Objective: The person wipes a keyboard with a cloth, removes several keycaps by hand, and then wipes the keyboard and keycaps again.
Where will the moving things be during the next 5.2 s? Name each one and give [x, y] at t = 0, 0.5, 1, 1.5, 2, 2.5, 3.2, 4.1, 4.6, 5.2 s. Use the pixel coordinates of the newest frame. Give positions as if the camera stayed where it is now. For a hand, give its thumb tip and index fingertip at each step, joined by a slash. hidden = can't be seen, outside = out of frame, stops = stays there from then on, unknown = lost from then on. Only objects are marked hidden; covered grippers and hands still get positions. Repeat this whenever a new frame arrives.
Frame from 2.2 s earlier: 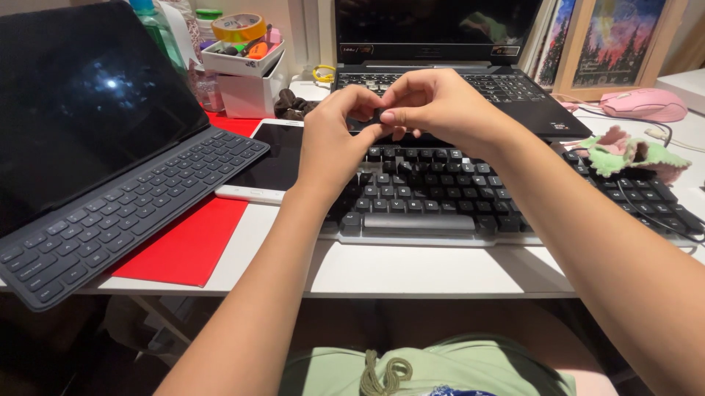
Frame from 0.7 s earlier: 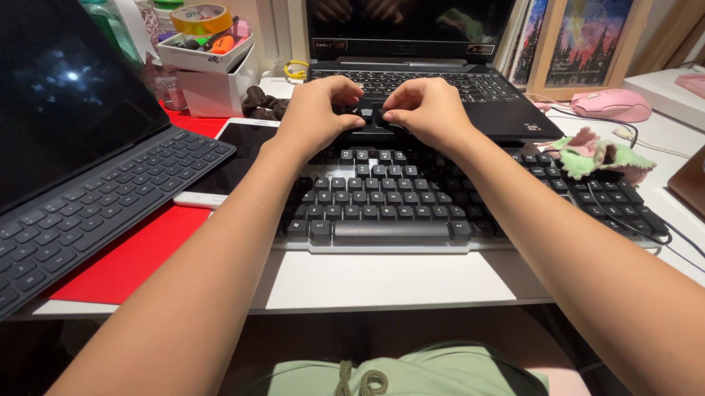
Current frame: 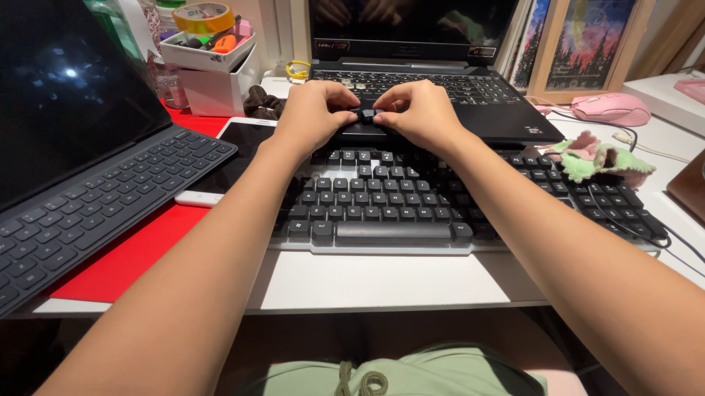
black keycap: hidden hidden hidden hidden [362, 172] [357, 173] hidden [377, 114] [377, 111] [372, 113]
left hand: [354, 119]/[356, 103] [357, 121]/[353, 103] [353, 115]/[348, 98] [362, 85]/[363, 81] [359, 109]/[362, 106] [358, 113]/[363, 110] [358, 114]/[362, 111] [375, 108]/[377, 99] [380, 123]/[378, 99] [376, 127]/[368, 108]
right hand: [376, 120]/[379, 108] [375, 115]/[377, 105] [372, 118]/[374, 101] [371, 144]/[365, 134] [364, 184]/[360, 169] [368, 177]/[365, 171] [362, 178]/[369, 173] [377, 116]/[379, 111] [378, 106]/[386, 102] [380, 115]/[377, 108]

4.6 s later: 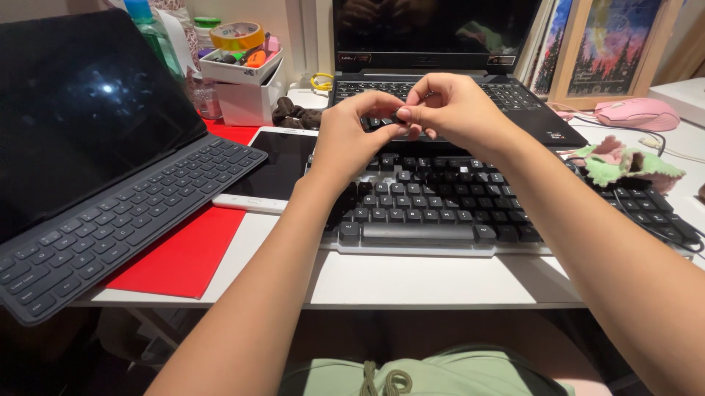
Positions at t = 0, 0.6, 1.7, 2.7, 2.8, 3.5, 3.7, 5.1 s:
black keycap: [400, 117] [395, 119] [433, 112] [398, 116] [395, 116] stops
left hand: [402, 129]/[400, 106] [398, 132]/[391, 114] [379, 122]/[372, 96] [381, 126]/[382, 103] [378, 126]/[382, 99] [363, 129]/[366, 94] [363, 128]/[366, 89] [392, 123]/[396, 116]
right hand: [401, 112]/[408, 109] [402, 121]/[399, 115] [434, 122]/[433, 105] [400, 124]/[398, 107] [397, 122]/[397, 105] [400, 121]/[400, 102] [411, 113]/[411, 96] [397, 184]/[407, 177]

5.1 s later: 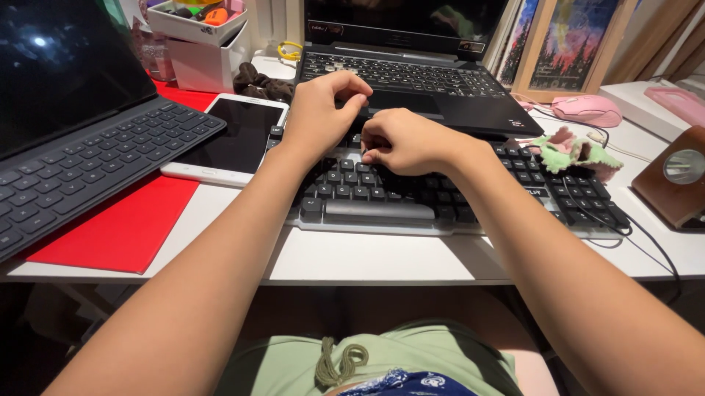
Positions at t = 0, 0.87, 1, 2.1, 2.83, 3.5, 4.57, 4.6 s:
black keycap: [365, 153] [366, 118] [372, 90] [374, 92] [374, 98] stops
black keycap: hidden hidden hidden [379, 141] [386, 150] [384, 157] stops
left hand: [362, 98]/[367, 91] [360, 86]/[364, 79] [366, 91]/[378, 74] [366, 93]/[367, 81] [376, 130]/[383, 124] [376, 131]/[377, 130] [392, 165]/[361, 159] [393, 166]/[361, 159]
right hand: [364, 162]/[374, 154] [374, 123]/[368, 120] [378, 93]/[376, 97] [377, 95]/[392, 92] [388, 160]/[380, 141] [384, 171]/[379, 154] [388, 171]/[385, 152] [388, 171]/[386, 152]

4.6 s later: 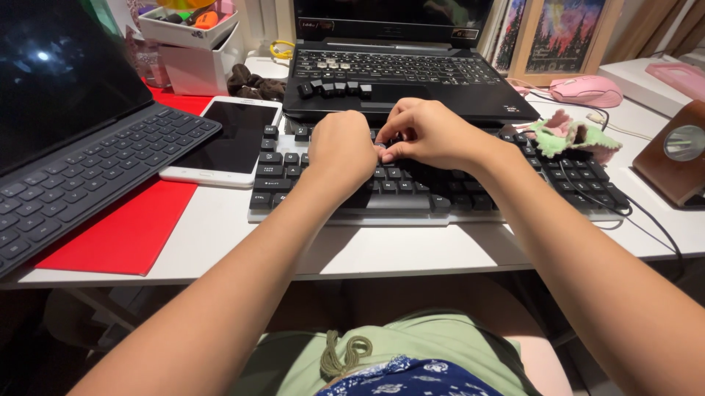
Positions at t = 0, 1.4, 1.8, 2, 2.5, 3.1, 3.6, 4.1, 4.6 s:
green and pink cloth: [571, 137] [571, 137] [571, 137] [571, 137] [558, 136] [531, 110] [389, 175] [401, 168] [408, 161]
black keycap: [380, 147] [387, 86] [374, 90] stops
left hand: [386, 157]/[355, 152] [375, 87]/[372, 69] [353, 80]/[348, 63] [358, 86]/[361, 71] [428, 102]/[433, 90] [336, 80]/[338, 66] [284, 88]/[286, 62] [281, 101]/[286, 83] [276, 106]/[286, 88]
right hand: [381, 162]/[378, 144] [393, 89]/[393, 83] [381, 94]/[381, 81] [416, 85]/[416, 73] [540, 119]/[557, 113] [539, 67]/[546, 67] [367, 154]/[371, 137] [377, 148]/[373, 144] [376, 150]/[364, 144]

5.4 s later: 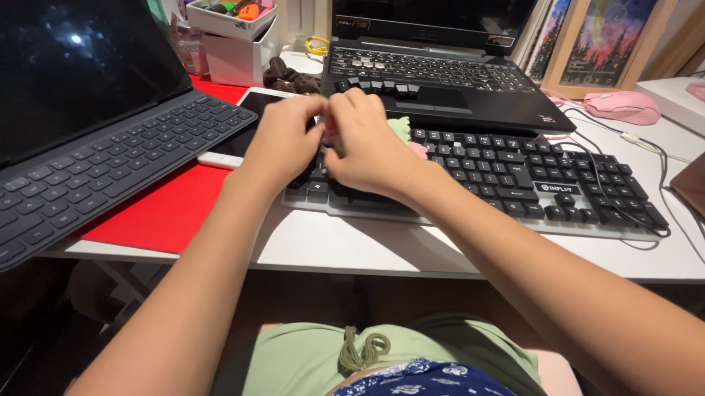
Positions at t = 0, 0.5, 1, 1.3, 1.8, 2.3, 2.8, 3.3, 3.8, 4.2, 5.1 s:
green and pink cloth: [397, 137] [456, 143] [462, 151] [413, 142] [395, 137] [465, 153] [398, 142] [421, 139] [541, 147] [612, 148] [628, 160]
left hand: [322, 125]/[330, 116] [326, 129]/[337, 114] [324, 122]/[334, 111] [320, 126]/[329, 113] [320, 125]/[331, 113] [321, 121]/[330, 112] [312, 124]/[322, 116] [304, 128]/[326, 111] [308, 124]/[328, 111] [362, 121]/[377, 113] [387, 130]/[402, 121]
right hand: [331, 151]/[329, 126] [414, 152]/[395, 148] [394, 147]/[381, 138] [344, 137]/[330, 130] [371, 149]/[362, 138] [392, 143]/[386, 136] [316, 132]/[314, 125] [393, 143]/[388, 133] [536, 98]/[531, 96] [598, 113]/[620, 96] [425, 159]/[423, 148]

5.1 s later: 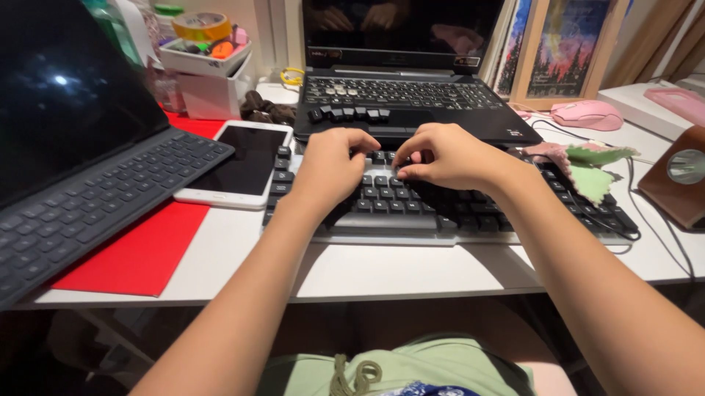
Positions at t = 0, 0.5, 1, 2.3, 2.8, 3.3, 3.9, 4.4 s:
black keycap: hidden hidden hidden [389, 165] hidden hidden hidden [396, 115]
left hand: [360, 154]/[374, 145] [361, 155]/[375, 148] [362, 157]/[374, 150] [361, 157]/[372, 149] [364, 157]/[373, 153] [364, 155]/[374, 147] [413, 142]/[413, 110] [397, 126]/[394, 101]
right hand: [399, 179]/[396, 168] [399, 177]/[388, 171] [388, 178]/[395, 172] [395, 174]/[389, 165] [378, 168]/[380, 162] [375, 153]/[392, 145] [385, 137]/[387, 70] [410, 115]/[395, 110]

